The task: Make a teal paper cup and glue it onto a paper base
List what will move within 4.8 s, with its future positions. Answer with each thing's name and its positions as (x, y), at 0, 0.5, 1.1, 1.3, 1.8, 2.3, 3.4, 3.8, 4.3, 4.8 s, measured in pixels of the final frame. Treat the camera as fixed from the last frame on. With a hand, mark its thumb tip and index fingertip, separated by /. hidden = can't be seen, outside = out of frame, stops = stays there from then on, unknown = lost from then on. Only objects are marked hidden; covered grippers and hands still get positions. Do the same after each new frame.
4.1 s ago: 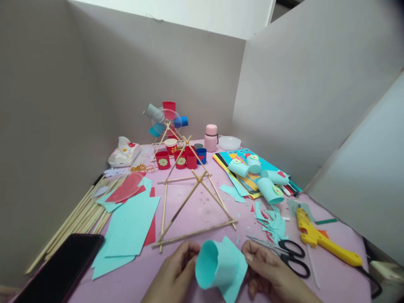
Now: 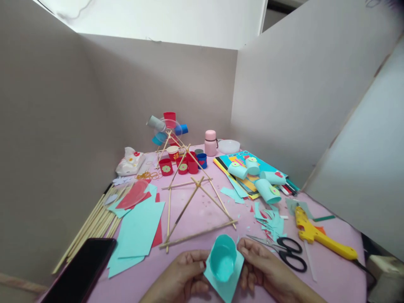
teal paper cup with red heart and square base: (224, 264) (226, 287) (211, 297) outside outside (216, 296) hidden hidden hidden outside
left hand: (216, 263)/(224, 269) (214, 278)/(227, 279) (195, 248)/(201, 254) (177, 238)/(184, 240) (163, 235)/(172, 233) outside/(200, 251) (159, 272)/(147, 236) (160, 273)/(151, 234) (163, 268)/(155, 232) (162, 276)/(150, 235)
right hand: (238, 248)/(241, 258) (234, 244)/(231, 257) outside/(195, 250) outside/(171, 260) outside/(169, 257) (255, 270)/(233, 232) (174, 281)/(184, 234) (173, 279)/(184, 234) (175, 278)/(184, 234) outside/(190, 236)

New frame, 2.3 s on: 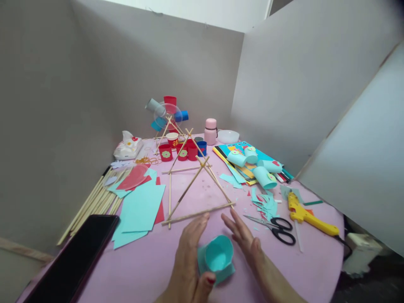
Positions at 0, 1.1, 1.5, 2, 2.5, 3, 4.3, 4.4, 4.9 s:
teal paper cup with red heart and square base: (218, 258) hidden hidden hidden (206, 268) (225, 257) (225, 260) (217, 258) (217, 258)
left hand: (210, 279)/(203, 223) (165, 239)/(152, 209) (166, 239)/(155, 208) (168, 236)/(159, 206) (168, 242)/(155, 208) (242, 294)/(236, 228) (251, 297)/(242, 229) (234, 287)/(224, 223) (186, 216)/(182, 236)
right hand: (252, 239)/(231, 210) (177, 249)/(185, 211) (176, 248)/(185, 211) (178, 247)/(185, 211) (188, 265)/(193, 211) (240, 234)/(231, 209) (237, 240)/(229, 218) (238, 240)/(229, 217) (230, 226)/(221, 222)

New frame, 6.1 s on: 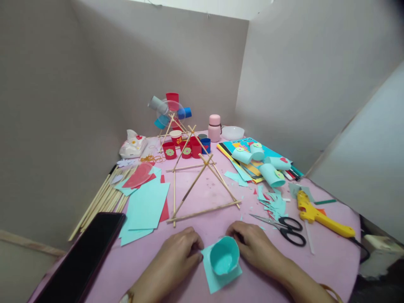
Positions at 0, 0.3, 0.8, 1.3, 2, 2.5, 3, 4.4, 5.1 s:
teal paper cup with red heart and square base: (223, 262) (224, 266) (226, 255) (213, 227) (212, 220) (186, 219) (217, 236) (225, 232) (225, 236)
left hand: (198, 253)/(204, 255) (200, 247)/(205, 251) (210, 230)/(217, 233) (206, 217)/(209, 228) (208, 224)/(199, 233) (205, 231)/(207, 230) (206, 224)/(208, 229) (212, 220)/(215, 228) unknown
right hand: (232, 240)/(227, 243) (229, 239)/(231, 243) (230, 223)/(232, 230) (233, 224)/(231, 242) (237, 219)/(232, 242) (236, 220)/(231, 243) (234, 218)/(233, 241) (230, 218)/(231, 236) (264, 187)/(256, 192)

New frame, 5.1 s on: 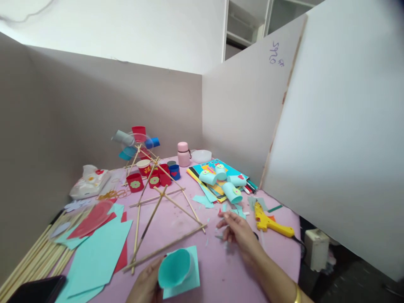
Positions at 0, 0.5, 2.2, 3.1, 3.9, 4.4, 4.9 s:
teal paper cup with red heart and square base: (184, 273) (184, 277) (170, 281) (171, 276) (176, 279) (176, 274) (177, 278)
triangular wooden stick frame: (162, 208) (162, 208) (159, 198) stops
right hand: (222, 210)/(219, 216) (232, 198)/(230, 200) (171, 219)/(166, 226) (188, 235)/(187, 239) (195, 242)/(189, 255) (196, 245)/(191, 264) (194, 247)/(192, 264)

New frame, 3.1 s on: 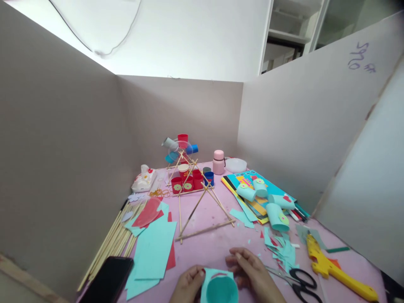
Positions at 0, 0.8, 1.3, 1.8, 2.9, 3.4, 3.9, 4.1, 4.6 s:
teal paper cup with red heart and square base: (220, 288) (226, 294) (222, 286) (225, 292) (241, 297) (244, 301) (232, 289) (234, 293) (233, 290)
right hand: (235, 251)/(230, 252) (245, 262)/(233, 270) (242, 264)/(235, 280) (240, 265)/(236, 280) (246, 266)/(249, 288) (248, 263)/(253, 288) (244, 275)/(246, 300) (244, 273)/(247, 299) (246, 272)/(243, 295)

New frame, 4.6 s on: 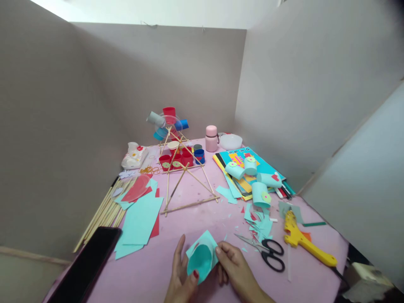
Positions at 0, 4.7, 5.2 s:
teal paper cup with red heart and square base: (202, 258) (196, 292) (196, 290)
left hand: (193, 267)/(182, 237) (194, 268)/(191, 286) (193, 264)/(193, 283)

